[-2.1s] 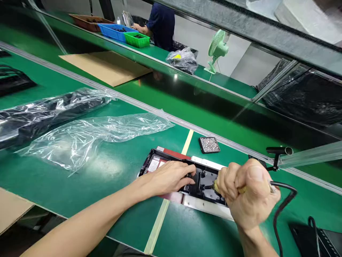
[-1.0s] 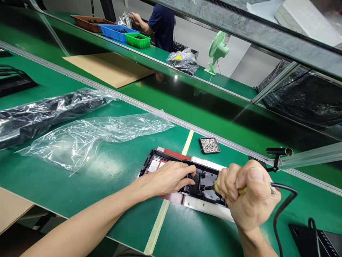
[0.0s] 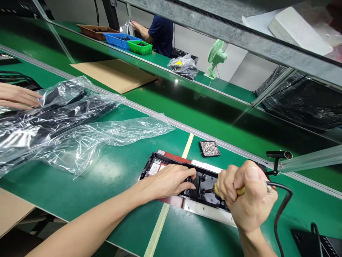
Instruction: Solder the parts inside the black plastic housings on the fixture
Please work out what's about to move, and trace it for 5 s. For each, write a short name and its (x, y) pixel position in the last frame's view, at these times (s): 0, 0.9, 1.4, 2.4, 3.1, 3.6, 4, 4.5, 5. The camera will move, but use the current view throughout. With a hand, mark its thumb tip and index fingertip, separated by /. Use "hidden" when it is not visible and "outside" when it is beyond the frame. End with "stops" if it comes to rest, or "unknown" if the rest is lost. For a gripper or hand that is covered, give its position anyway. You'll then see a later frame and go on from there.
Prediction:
yellow-handled soldering iron: (239, 191) (240, 192) (240, 191) (249, 173) (241, 170) (238, 166) (241, 165) (239, 169) (236, 168)
left hand: (195, 187)/(192, 181) (195, 187)/(191, 181) (195, 187)/(191, 182) (195, 186)/(190, 182) (194, 187)/(191, 182) (195, 186)/(190, 184) (195, 181)/(192, 183) (222, 142)/(217, 158) (257, 138)/(244, 164)
right hand: (245, 164)/(242, 190) (246, 167)/(240, 191) (245, 167)/(240, 189) (266, 148)/(254, 169) (252, 146)/(245, 168) (240, 142)/(238, 162) (237, 146)/(235, 165) (242, 147)/(232, 162) (235, 145)/(225, 152)

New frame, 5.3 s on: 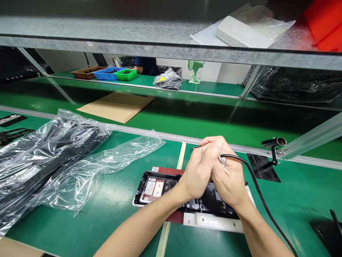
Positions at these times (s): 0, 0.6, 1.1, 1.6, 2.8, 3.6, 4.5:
left hand: (222, 138)/(229, 166) (214, 138)/(220, 165) (213, 140)/(222, 166) (212, 140)/(228, 166) (210, 142)/(224, 164) (211, 141)/(225, 164) (211, 141)/(227, 166)
right hand: (206, 151)/(197, 155) (204, 152)/(203, 163) (204, 152)/(206, 164) (205, 151)/(208, 165) (205, 153)/(207, 167) (205, 152)/(211, 168) (204, 151)/(207, 166)

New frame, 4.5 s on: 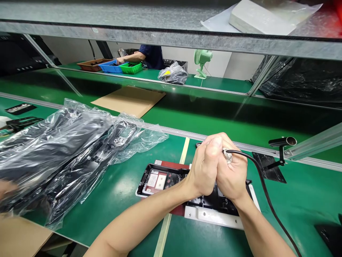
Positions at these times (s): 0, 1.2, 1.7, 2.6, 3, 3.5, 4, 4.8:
left hand: (219, 135)/(235, 162) (219, 135)/(227, 160) (220, 135)/(227, 161) (221, 134)/(228, 160) (220, 135)/(232, 162) (219, 135)/(228, 159) (218, 135)/(231, 161) (219, 134)/(231, 161)
right hand: (211, 146)/(213, 161) (210, 146)/(206, 156) (210, 146)/(208, 158) (210, 146)/(210, 160) (210, 146)/(206, 157) (210, 146)/(210, 160) (210, 146)/(209, 157) (211, 146)/(214, 160)

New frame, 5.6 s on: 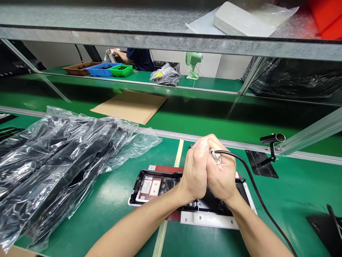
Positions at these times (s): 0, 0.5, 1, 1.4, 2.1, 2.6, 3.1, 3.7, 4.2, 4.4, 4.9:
left hand: (205, 138)/(222, 159) (206, 137)/(220, 159) (206, 138)/(223, 163) (205, 140)/(217, 166) (216, 131)/(240, 162) (204, 134)/(220, 160) (206, 136)/(227, 165) (208, 138)/(221, 167) (207, 140)/(220, 165) (208, 140)/(219, 166) (208, 140)/(215, 167)
right hand: (201, 150)/(207, 163) (201, 150)/(203, 162) (212, 149)/(198, 162) (213, 146)/(201, 152) (212, 147)/(197, 155) (206, 147)/(198, 157) (209, 148)/(198, 158) stops

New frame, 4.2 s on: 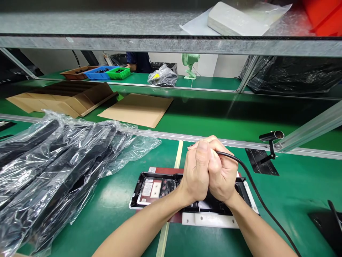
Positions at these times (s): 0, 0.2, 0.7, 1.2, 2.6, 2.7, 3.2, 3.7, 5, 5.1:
left hand: (204, 142)/(218, 166) (205, 142)/(218, 166) (205, 141)/(213, 168) (205, 141)/(217, 165) (205, 143)/(215, 168) (205, 143)/(215, 168) (204, 146)/(217, 169) (206, 146)/(214, 170) (207, 147)/(211, 171) (208, 147)/(211, 171)

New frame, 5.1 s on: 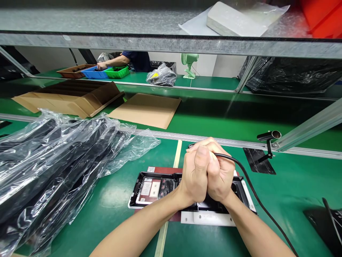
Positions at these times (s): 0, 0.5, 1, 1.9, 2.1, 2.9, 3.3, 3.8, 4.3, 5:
yellow-handled soldering iron: (207, 171) (207, 173) (206, 171) (200, 169) (203, 170) (204, 169) (204, 170) (203, 171) (199, 173) (197, 175)
left hand: (206, 147)/(210, 171) (205, 146)/(221, 170) (196, 152)/(212, 168) (188, 195)/(182, 188) (187, 194)/(183, 189) (189, 192)/(181, 192) stops
right hand: (205, 153)/(196, 163) (206, 154)/(194, 165) (211, 151)/(199, 165) (207, 149)/(203, 158) (209, 148)/(205, 164) (212, 151)/(206, 164) (212, 154)/(206, 166) (211, 153)/(204, 168) (204, 153)/(201, 169) (204, 153)/(202, 171)

